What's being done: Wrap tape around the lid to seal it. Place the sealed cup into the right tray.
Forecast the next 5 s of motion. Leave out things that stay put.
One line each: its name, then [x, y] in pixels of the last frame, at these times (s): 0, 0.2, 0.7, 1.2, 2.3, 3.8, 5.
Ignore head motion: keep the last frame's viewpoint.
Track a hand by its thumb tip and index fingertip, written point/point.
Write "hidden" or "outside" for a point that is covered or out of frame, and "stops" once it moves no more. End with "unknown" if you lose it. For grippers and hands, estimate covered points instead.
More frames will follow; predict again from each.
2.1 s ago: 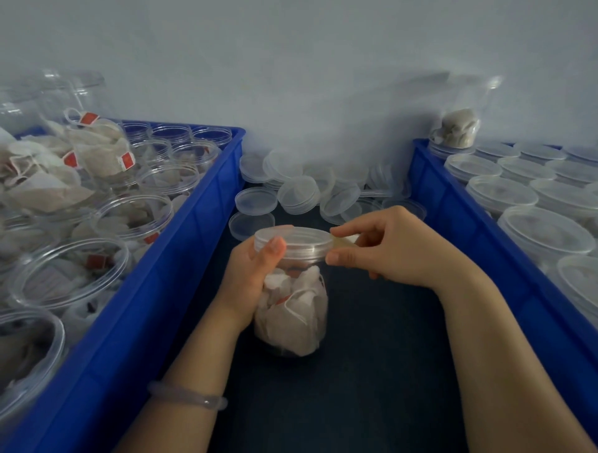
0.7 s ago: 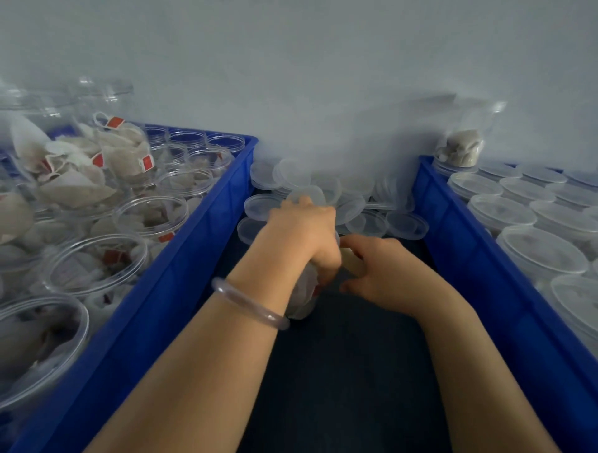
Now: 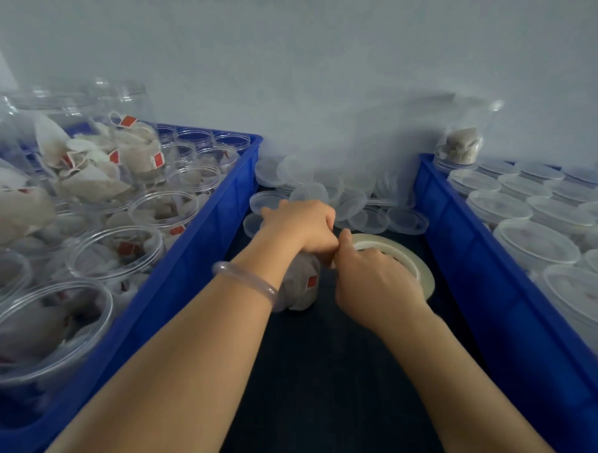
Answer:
clear lidded cup of tea bags: [299, 275] [300, 264] [293, 253] [296, 254] [300, 250] [477, 121] [518, 122]
roll of clear yellowish tape: [388, 268] [371, 290] [378, 291] stops
left hand: [330, 247]/[327, 238] [330, 244]/[323, 231] [266, 197]/[279, 202] [258, 212]/[291, 217] [273, 216]/[294, 229] [480, 70]/[473, 88] [474, 100]/[479, 89]
right hand: [342, 262]/[340, 212] [321, 290]/[317, 242] [310, 268]/[322, 238] [324, 244]/[323, 239] [308, 214]/[320, 208] [543, 81]/[512, 92] [508, 70]/[499, 72]

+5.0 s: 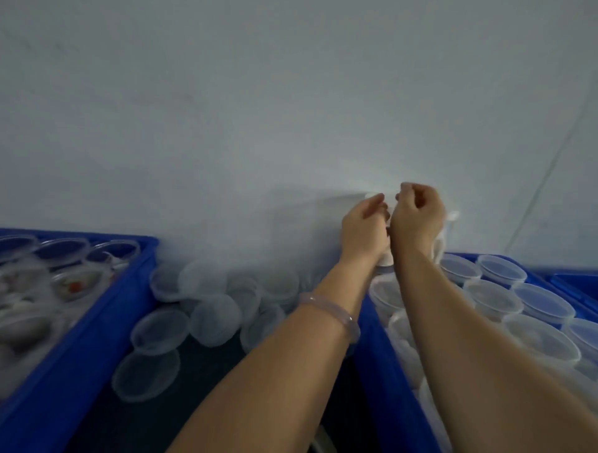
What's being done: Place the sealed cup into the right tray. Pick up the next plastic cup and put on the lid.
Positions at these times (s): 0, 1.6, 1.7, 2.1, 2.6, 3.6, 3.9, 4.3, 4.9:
roll of clear yellowish tape: [318, 444] [318, 444] [318, 444] [318, 444] [318, 444] [318, 444] [318, 444] [318, 444] [302, 446]
clear plastic cup of tea bags: hidden outside [161, 438] [157, 448] outside outside outside outside [190, 449]
translucent round plastic lid: [263, 327] [263, 327] [263, 327] [259, 325] outside outside outside outside [196, 397]
left hand: [379, 215]/[383, 201] [104, 375]/[154, 344] [106, 387]/[152, 357] [109, 391]/[147, 370] outside/[179, 429] [151, 429]/outside [145, 428]/outside [177, 433]/[173, 449] [126, 451]/[155, 433]

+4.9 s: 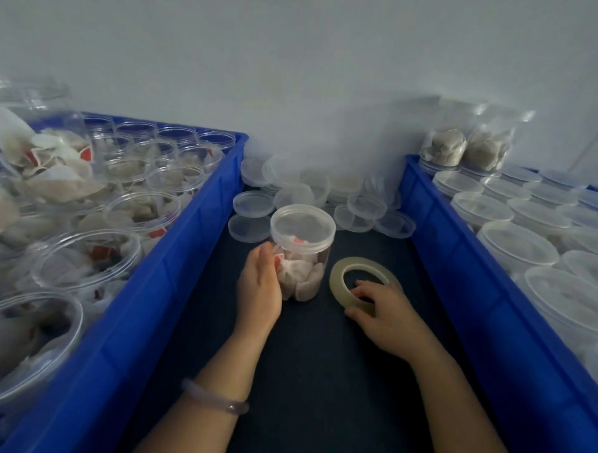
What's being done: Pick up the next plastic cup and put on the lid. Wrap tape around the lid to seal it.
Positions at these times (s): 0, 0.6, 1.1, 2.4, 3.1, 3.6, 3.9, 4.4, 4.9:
roll of clear yellowish tape: [366, 287] [353, 292] [356, 283] [358, 283] [379, 254] [354, 242] [353, 245] [355, 256] [354, 279]
clear plastic cup of tea bags: [301, 256] [300, 252] [300, 252] [300, 252] [300, 252] [302, 255] [301, 255] [293, 283] [288, 293]
translucent round plastic lid: [303, 226] [302, 225] [302, 225] [302, 225] [302, 225] [304, 225] [303, 225] [293, 237] [290, 242]
left hand: [265, 244]/[277, 243] [341, 284]/[333, 246] [338, 290]/[333, 278] [326, 282]/[327, 272] [331, 260]/[313, 235] [338, 265]/[301, 219] [327, 254]/[300, 219] [302, 261]/[289, 230] [285, 262]/[276, 228]
right hand: [343, 309]/[340, 293] [333, 329]/[337, 283] [324, 329]/[335, 280] [318, 325]/[331, 283] [347, 264]/[348, 265] [324, 250]/[328, 252] [326, 246]/[330, 252] [320, 261]/[324, 252] [311, 259]/[313, 240]

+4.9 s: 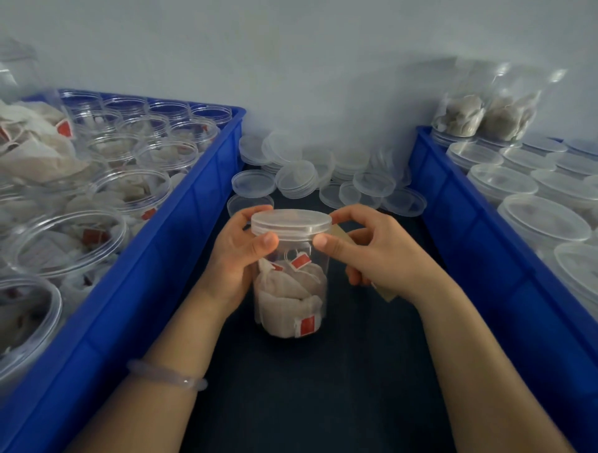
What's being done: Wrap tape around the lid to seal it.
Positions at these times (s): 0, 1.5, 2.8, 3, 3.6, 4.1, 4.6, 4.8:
roll of clear yellowish tape: [363, 261] [355, 250] [360, 258] [356, 255] [361, 254] [358, 260] [393, 271] [363, 305]
clear plastic cup of tea bags: [291, 276] [280, 272] [279, 281] [281, 277] [287, 278] [280, 280] [291, 272] [282, 247]
translucent round plastic lid: [292, 221] [285, 220] [283, 227] [288, 226] [291, 238] [304, 232] [297, 224] [294, 221]
left hand: [286, 243]/[277, 207] [297, 232]/[289, 216] [295, 253]/[293, 221] [309, 273]/[271, 188] [307, 286]/[299, 205] [330, 287]/[326, 220] [326, 234]/[334, 227] [316, 223]/[306, 204]
right hand: [315, 239]/[317, 219] [320, 257]/[309, 205] [311, 249]/[297, 209] [314, 250]/[301, 215] [323, 270]/[315, 217] [328, 295]/[325, 204] [344, 269]/[354, 204] [312, 326]/[303, 236]

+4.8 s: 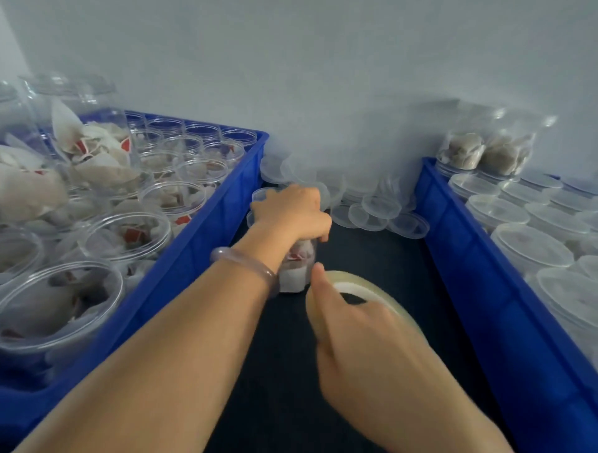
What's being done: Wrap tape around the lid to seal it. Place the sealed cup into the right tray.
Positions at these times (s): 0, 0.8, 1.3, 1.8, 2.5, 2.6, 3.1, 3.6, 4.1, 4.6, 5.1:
roll of clear yellowish tape: [364, 313] [376, 290] stops
clear plastic cup of tea bags: [296, 254] [298, 253] [297, 257] [292, 255] [496, 137] [497, 140] [497, 144] [484, 154] stops
clear plastic cup of tea bags: [89, 137] [89, 137] [89, 137] [89, 137] [89, 137] [89, 137] [89, 137] [89, 137] [97, 139] [172, 69] [296, 248]
translucent round plastic lid: [308, 233] [299, 223] [300, 227] [295, 223] [514, 90] [511, 99] [512, 108] hidden hidden hidden [502, 121]
left hand: [327, 237]/[319, 220] [269, 209]/[292, 210] [267, 210]/[296, 215] [279, 202]/[297, 202] [503, 107]/[486, 95] [498, 124]/[493, 101] [491, 137]/[475, 105] [239, 113]/[250, 87] [132, 80]/[126, 25] [212, 23]/outside [277, 190]/[286, 183]
right hand: [320, 323]/[317, 244] [321, 250]/[332, 216] [326, 236]/[322, 225] [317, 198]/[305, 207] [552, 88]/[537, 78] [543, 101]/[533, 91] [545, 94]/[530, 100] [248, 101]/[236, 98] [148, 95]/[147, 91] [191, 71]/[193, 63] [328, 225]/[326, 214]

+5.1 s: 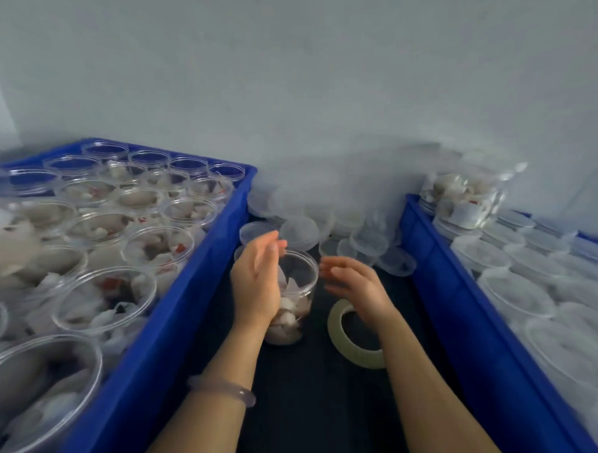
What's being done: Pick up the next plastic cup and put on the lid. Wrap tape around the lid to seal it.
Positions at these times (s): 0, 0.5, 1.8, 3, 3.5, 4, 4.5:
roll of clear yellowish tape: [366, 332] [366, 332] [366, 332] [364, 327] [355, 331] [349, 324] [358, 314]
clear plastic cup of tea bags: [289, 297] [292, 296] [297, 314] [296, 300] stops
translucent round plastic lid: [369, 240] [353, 255] [297, 278] [297, 271] stops
left hand: [271, 239]/[279, 230] [274, 246]/[287, 235] [277, 276]/[287, 286] [281, 283]/[278, 270] [343, 333]/[330, 285] [335, 329]/[328, 304] [329, 323]/[333, 336]
right hand: [321, 271]/[319, 258] [354, 257]/[358, 259] [258, 280]/[286, 247] [337, 352]/[338, 333] [342, 361]/[337, 325] [364, 332]/[340, 305] [333, 339]/[337, 299]

